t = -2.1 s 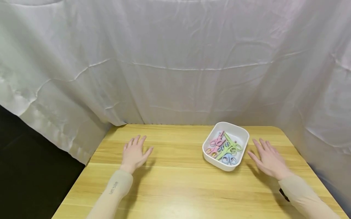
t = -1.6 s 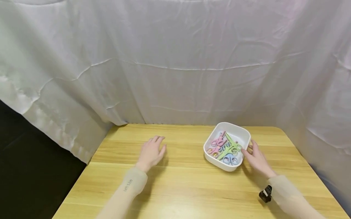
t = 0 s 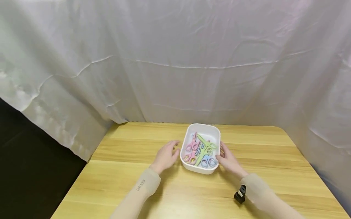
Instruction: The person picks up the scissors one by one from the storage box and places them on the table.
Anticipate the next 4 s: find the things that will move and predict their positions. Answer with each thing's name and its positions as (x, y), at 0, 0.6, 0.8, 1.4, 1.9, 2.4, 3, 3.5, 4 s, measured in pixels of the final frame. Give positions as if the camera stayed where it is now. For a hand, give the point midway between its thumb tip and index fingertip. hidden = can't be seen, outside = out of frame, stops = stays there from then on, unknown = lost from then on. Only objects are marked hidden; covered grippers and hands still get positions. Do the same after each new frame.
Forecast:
white plastic storage box: (201, 148) (180, 151) (176, 151) (171, 151) stops
left hand: (181, 145) (165, 141) (162, 141) (160, 146) stops
right hand: (219, 148) (197, 148) (193, 148) (187, 149) (182, 147) (178, 150) (176, 151) (175, 152) (171, 153)

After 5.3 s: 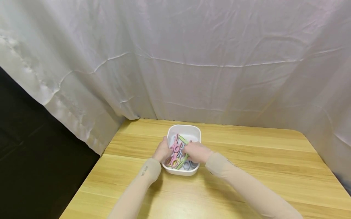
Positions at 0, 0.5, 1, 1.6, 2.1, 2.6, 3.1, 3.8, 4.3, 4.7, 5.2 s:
green scissors: (185, 158) (185, 158) (189, 154) (194, 148) (204, 142) (208, 137) (209, 136) (212, 134) (215, 141) (215, 143) (215, 145)
right hand: (187, 159) (187, 158) (191, 153) (198, 147) (203, 143) (208, 140) (208, 139) (210, 135) (214, 142) (215, 143) (214, 145)

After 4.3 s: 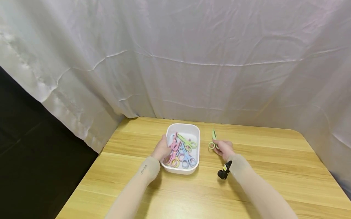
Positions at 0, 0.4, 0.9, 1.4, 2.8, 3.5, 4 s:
right hand: (213, 141) (214, 142) (213, 144) (213, 146) (219, 148) (218, 148) (212, 142)

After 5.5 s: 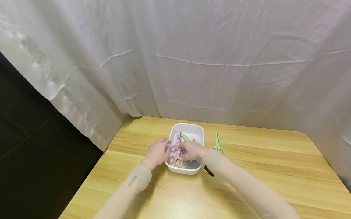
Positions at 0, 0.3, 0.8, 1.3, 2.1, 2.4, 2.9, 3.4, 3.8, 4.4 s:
pink scissors: (178, 144) (178, 143) (180, 144) (184, 143) (185, 144) (185, 144) (188, 142) (193, 140) (198, 137) (217, 139)
left hand: (171, 145) (172, 144) (171, 145) (172, 147) (173, 145) (173, 145) (172, 146) (170, 146) (172, 143) (190, 141)
right hand: (182, 153) (182, 152) (184, 150) (187, 146) (190, 145) (191, 148) (192, 145) (196, 144) (201, 143) (219, 143)

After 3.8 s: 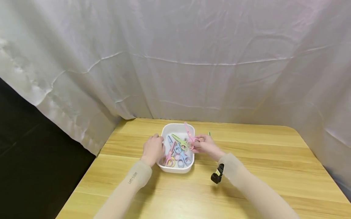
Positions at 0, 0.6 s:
pink scissors: (190, 136) (209, 137)
left hand: (165, 143) (182, 140)
right hand: (193, 142) (210, 141)

